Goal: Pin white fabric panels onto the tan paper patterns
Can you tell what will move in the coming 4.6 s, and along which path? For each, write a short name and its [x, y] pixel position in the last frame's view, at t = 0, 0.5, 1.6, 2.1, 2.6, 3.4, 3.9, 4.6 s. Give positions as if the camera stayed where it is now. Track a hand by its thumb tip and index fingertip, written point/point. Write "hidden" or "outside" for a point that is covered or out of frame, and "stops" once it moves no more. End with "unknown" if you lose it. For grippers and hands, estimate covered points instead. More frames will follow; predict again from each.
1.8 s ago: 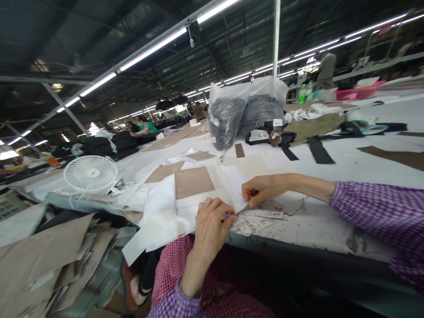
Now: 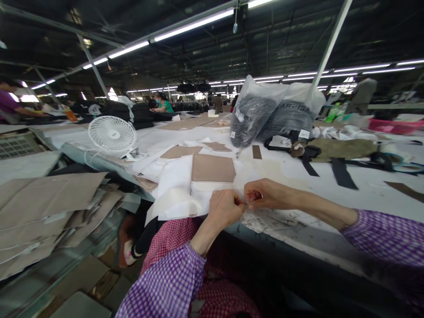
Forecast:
tan fabric panel with white lining: [213, 178] [220, 178] [220, 180] [220, 180] [220, 180] [229, 179] stops
left hand: [242, 206]/[243, 209] [248, 203]/[252, 204] [245, 204]/[245, 208] [240, 211]/[242, 202] [235, 206]/[235, 211] [242, 199]/[245, 193] [240, 206]/[240, 208] [231, 210]/[232, 198]
right hand: [251, 203]/[254, 200] [257, 206]/[257, 205] [253, 205]/[258, 204] [249, 207]/[255, 203] [243, 207]/[256, 202] [251, 200]/[258, 202] [254, 209]/[255, 202] [244, 208]/[253, 201]

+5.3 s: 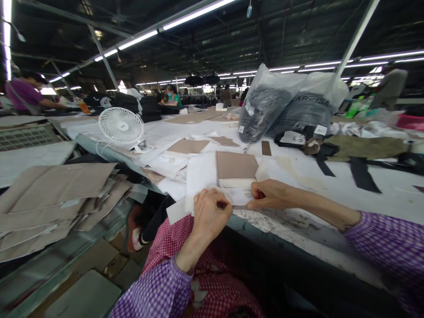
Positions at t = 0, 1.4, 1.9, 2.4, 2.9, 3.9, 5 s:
tan fabric panel with white lining: [235, 176] [253, 172] [255, 175] [254, 177] [254, 176] [251, 175] [249, 174]
left hand: [227, 204]/[231, 210] [255, 202]/[259, 208] [237, 206]/[240, 197] [246, 201]/[246, 206] [242, 200]/[244, 206] [235, 205]/[234, 207] [200, 190]/[189, 183]
right hand: [248, 205]/[259, 199] [262, 195]/[261, 199] [258, 199]/[253, 200] [259, 202]/[257, 205] [256, 203]/[255, 205] [246, 203]/[253, 203] [236, 202]/[258, 200]

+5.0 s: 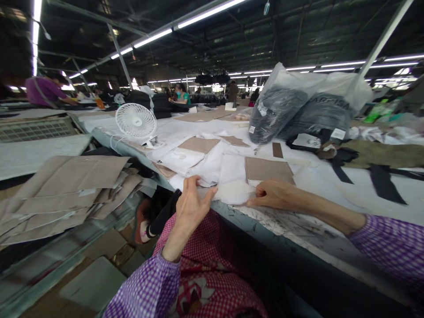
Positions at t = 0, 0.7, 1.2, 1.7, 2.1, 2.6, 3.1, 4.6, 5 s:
tan fabric panel with white lining: [262, 175] [264, 174] [270, 176] [271, 175] [272, 173] [274, 176] [272, 175] stops
left hand: [211, 188]/[200, 181] [208, 180]/[214, 181] [222, 152]/[225, 153] [248, 179]/[247, 172] [246, 204]/[247, 206] [242, 199]/[245, 204] [242, 199]/[242, 204] [223, 191]/[225, 187] [227, 197]/[228, 200]
right hand: [247, 203]/[269, 202] [248, 202]/[267, 203] [248, 202]/[265, 204] [248, 202]/[266, 204] [263, 200]/[283, 202] [254, 201]/[256, 203] [247, 203]/[255, 202] [238, 201]/[255, 202] [238, 201]/[255, 202]

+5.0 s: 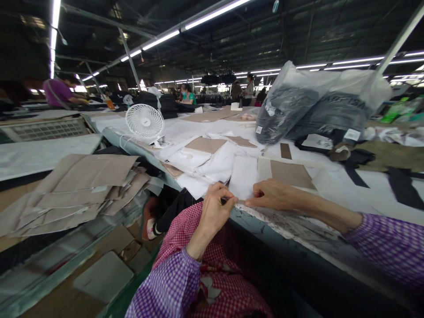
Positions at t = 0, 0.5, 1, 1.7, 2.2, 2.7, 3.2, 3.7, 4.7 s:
tan fabric panel with white lining: [278, 177] [286, 175] [287, 179] [296, 177] [304, 187] [346, 145] hidden hidden [86, 156]
left hand: [234, 198]/[235, 201] [223, 195]/[223, 191] [233, 208]/[237, 196] [225, 202]/[232, 188] [240, 181]/[244, 184] [231, 125]/[213, 89] [228, 106]/[227, 79] [169, 114]/[125, 92] [101, 157]/[106, 154]
right hand: [245, 202]/[263, 204] [247, 202]/[264, 204] [265, 179]/[269, 192] [250, 203]/[238, 207] [273, 202]/[263, 181] [305, 104]/[300, 111] [280, 117]/[275, 123] [276, 26]/[268, 52] [232, 128]/[228, 130]

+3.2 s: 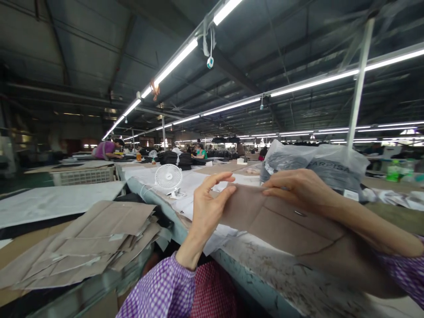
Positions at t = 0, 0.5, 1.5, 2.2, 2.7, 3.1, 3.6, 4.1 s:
tan fabric panel with white lining: [291, 225] [273, 202] [156, 208] [109, 221] stops
tan fabric panel with white lining: [247, 196] [247, 196] [247, 196] [247, 196] [247, 196] [250, 196] [246, 188] [244, 185]
left hand: [233, 185]/[231, 173] [201, 187]/[176, 172] [145, 207]/[146, 205] [194, 220]/[197, 216] [221, 230]/[219, 223] [256, 233]/[246, 219] [215, 200]/[219, 208] [209, 204]/[212, 207]
right hand: [265, 189]/[264, 192] [252, 154]/[251, 159] [237, 189]/[234, 189] [221, 238]/[218, 230] [258, 202]/[260, 202] [261, 204]/[264, 206] [254, 175]/[253, 176] [252, 175]/[252, 175]

